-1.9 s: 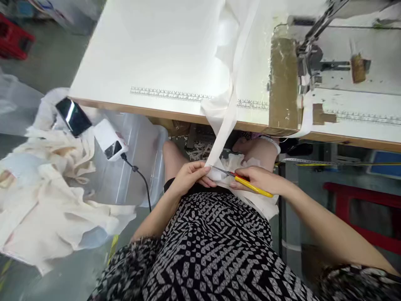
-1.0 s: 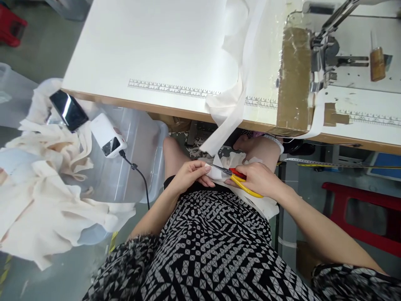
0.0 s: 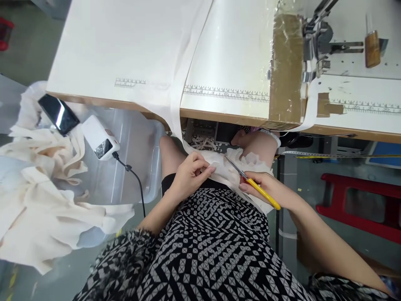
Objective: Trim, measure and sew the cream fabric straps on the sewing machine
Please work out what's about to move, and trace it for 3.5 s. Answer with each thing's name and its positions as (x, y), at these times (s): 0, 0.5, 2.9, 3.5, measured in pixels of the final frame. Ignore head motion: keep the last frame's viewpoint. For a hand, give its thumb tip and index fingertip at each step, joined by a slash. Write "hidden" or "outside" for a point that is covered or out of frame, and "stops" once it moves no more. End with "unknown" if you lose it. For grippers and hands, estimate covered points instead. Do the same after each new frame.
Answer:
yellow and red scissors: (252, 182) (241, 178) hidden (236, 169)
cream fabric strap piece: (175, 96) (176, 96) (234, 178) (240, 183)
cream fabric strap piece: hidden hidden (220, 73) (222, 82)
left hand: (217, 169)/(213, 173) (215, 164)/(212, 168) (204, 160)/(203, 161) (204, 158)/(203, 161)
right hand: (236, 188)/(249, 190) (228, 183)/(243, 184) unknown

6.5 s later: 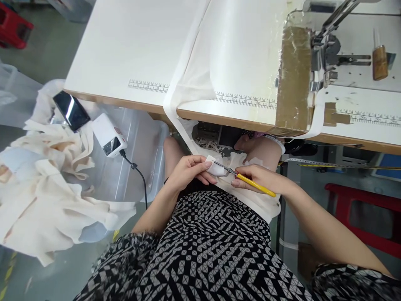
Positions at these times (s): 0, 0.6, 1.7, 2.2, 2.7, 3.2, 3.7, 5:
yellow and red scissors: (243, 178) (241, 178) (278, 191) (263, 185) (251, 181) (240, 177) (237, 175) (271, 186)
cream fabric strap piece: (184, 84) (186, 85) (185, 109) (251, 187) (227, 187) (240, 189) (243, 196) hidden
cream fabric strap piece: hidden hidden outside (214, 18) (237, 85) (234, 85) (232, 85) hidden
left hand: (217, 163)/(212, 168) (217, 163)/(212, 169) (194, 44)/(189, 40) (192, 95)/(193, 102) (209, 167)/(204, 171) stops
right hand: (229, 183)/(245, 183) (227, 179)/(248, 181) (255, 180)/(258, 186) unknown

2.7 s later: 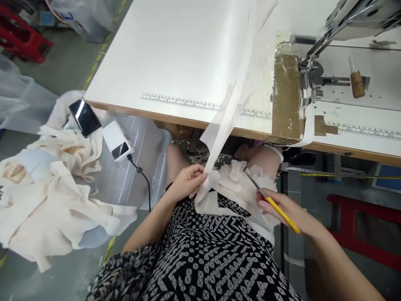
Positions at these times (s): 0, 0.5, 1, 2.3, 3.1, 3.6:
yellow and red scissors: (251, 187) (241, 183) (238, 182) (271, 193) (249, 183) (247, 184)
cream fabric strap piece: (229, 192) (241, 195) (244, 202) hidden hidden hidden
cream fabric strap piece: (237, 99) (234, 99) (233, 99) hidden (207, 100) (207, 100)

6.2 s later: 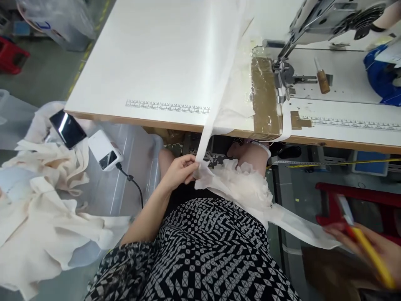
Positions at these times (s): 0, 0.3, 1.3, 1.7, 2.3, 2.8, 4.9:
yellow and red scissors: hidden (266, 197) (232, 179) (237, 183) (252, 190) (240, 183) (268, 189)
cream fabric strap piece: (263, 209) (230, 186) (235, 197) hidden hidden hidden hidden
cream fabric strap piece: (226, 88) (226, 98) (227, 99) (229, 97) (175, 104) (168, 109) (173, 119)
left hand: (204, 164)/(201, 166) (209, 167)/(204, 172) (206, 169)/(205, 176) (200, 155)/(196, 147) (188, 169)/(188, 170) (207, 170)/(205, 176) (179, 74)/(175, 70)

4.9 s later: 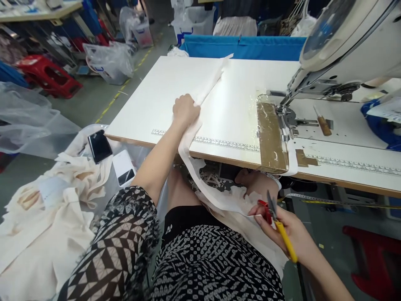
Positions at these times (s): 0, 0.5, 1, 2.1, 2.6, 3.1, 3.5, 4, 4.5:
yellow and red scissors: (279, 226) (275, 227) (272, 229) (238, 210) (244, 215) (276, 221) (252, 216) (244, 212) (244, 214)
cream fabric strap piece: (187, 144) (272, 220) (239, 216) (245, 230) hidden hidden hidden hidden hidden
cream fabric strap piece: hidden (216, 117) (231, 132) (230, 137) (232, 135) (214, 134) (195, 133) (198, 136) (199, 137)
left hand: (196, 108)/(193, 105) (201, 153)/(203, 159) (212, 195)/(208, 198) (212, 198)/(211, 203) (207, 180)/(205, 174) unknown

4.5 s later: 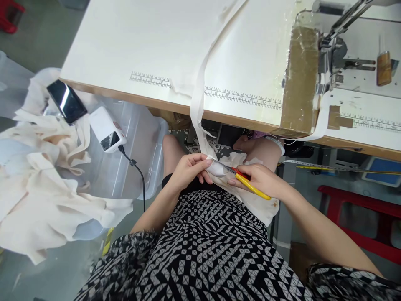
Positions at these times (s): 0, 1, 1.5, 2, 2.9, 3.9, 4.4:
yellow and red scissors: (243, 179) (257, 183) hidden hidden (238, 174) (272, 184) (249, 182)
cream fabric strap piece: (198, 88) (197, 108) (264, 181) (243, 183) (244, 193) hidden hidden
cream fabric strap piece: hidden hidden (241, 16) (234, 75) (231, 91) (190, 72) (185, 95)
left hand: (217, 160)/(212, 166) (219, 63)/(215, 60) (214, 65)/(208, 80) (213, 164)/(210, 166) (211, 164)/(209, 170) (181, 151)/(179, 150) (216, 164)/(212, 169)
right hand: (227, 179)/(246, 181) (241, 171)/(242, 176) unknown

